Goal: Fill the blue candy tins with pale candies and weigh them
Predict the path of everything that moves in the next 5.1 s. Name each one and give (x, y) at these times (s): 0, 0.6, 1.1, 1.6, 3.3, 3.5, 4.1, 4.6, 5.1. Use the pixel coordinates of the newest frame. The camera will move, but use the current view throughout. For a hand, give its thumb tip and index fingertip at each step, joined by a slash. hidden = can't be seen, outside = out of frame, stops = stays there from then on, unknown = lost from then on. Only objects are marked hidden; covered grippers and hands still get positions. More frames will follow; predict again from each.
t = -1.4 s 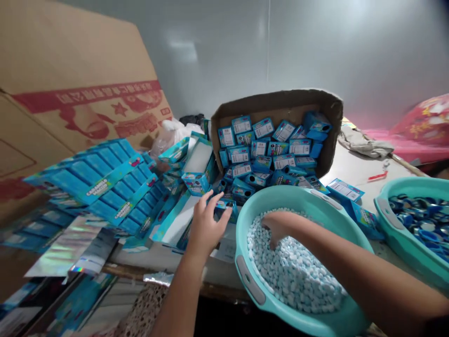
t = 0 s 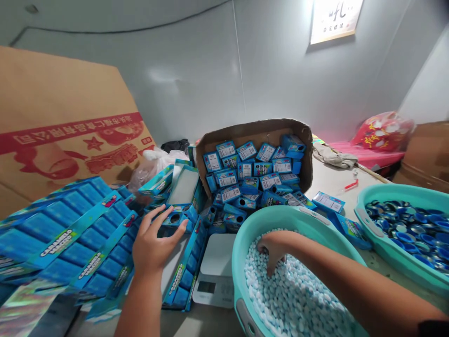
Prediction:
blue candy tin: (235, 216) (235, 216) (234, 220) (219, 212) (256, 219) (266, 228) (284, 252) stops
handful of pale candies: hidden hidden hidden hidden (277, 247) (286, 241) (314, 224) (309, 227) (308, 229)
left hand: (183, 220)/(173, 208) (189, 223)/(177, 208) (235, 227)/(236, 217) (228, 212)/(212, 212) (264, 224)/(257, 213) (269, 236)/(267, 219) (283, 264)/(289, 250) stops
right hand: (277, 283)/(265, 260) (272, 281)/(263, 259) (261, 295)/(249, 275) (277, 249)/(271, 237) (272, 230)/(268, 233) unknown

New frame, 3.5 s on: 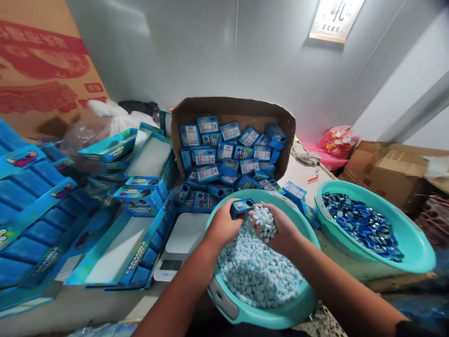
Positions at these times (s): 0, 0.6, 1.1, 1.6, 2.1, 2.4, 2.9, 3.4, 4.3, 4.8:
blue candy tin: (241, 209) (256, 230) (258, 231) (258, 231) (260, 231) (259, 233) (259, 229) (257, 227) (254, 220) (245, 213)
handful of pale candies: (260, 221) (286, 207) (282, 209) (280, 211) (280, 211) (280, 210) (278, 209) (274, 209) hidden hidden
left hand: (244, 216)/(244, 201) (254, 240)/(261, 228) (255, 241)/(262, 229) (255, 241)/(263, 228) (256, 243)/(264, 228) (255, 243)/(266, 228) (257, 240)/(264, 224) (257, 238)/(264, 221) (256, 230)/(258, 214) (251, 219)/(250, 204)

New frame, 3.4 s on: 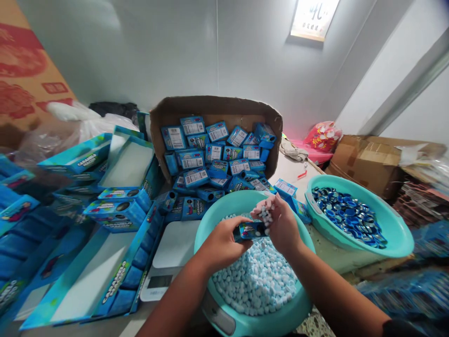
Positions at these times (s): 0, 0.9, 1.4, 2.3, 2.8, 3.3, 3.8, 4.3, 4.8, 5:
blue candy tin: (250, 231) (247, 224) (237, 218) (236, 213) (228, 207) (225, 204) (224, 204) (224, 199) (231, 203) (231, 204)
left hand: (251, 243)/(257, 224) (249, 235)/(250, 217) (243, 223)/(241, 207) (240, 222)/(237, 204) (235, 213)/(230, 198) (231, 209)/(227, 195) (231, 208)/(226, 195) (231, 204)/(225, 191) (234, 210)/(231, 196) (234, 210)/(230, 197)
right hand: (274, 194)/(270, 208) (267, 196)/(248, 207) (247, 208)/(242, 206) (249, 202)/(250, 197) (261, 256)/(276, 240) (227, 235)/(231, 225) (231, 270)/(217, 252) (237, 223)/(233, 221) (224, 223)/(216, 228) (224, 221)/(213, 231)

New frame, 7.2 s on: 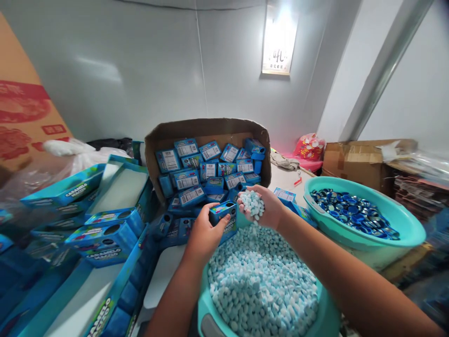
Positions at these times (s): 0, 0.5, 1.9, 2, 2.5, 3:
blue candy tin: (223, 219) (244, 235) (244, 232) (243, 231) stops
left hand: (230, 214)/(220, 204) (247, 238)/(248, 222) (246, 233)/(246, 218) stops

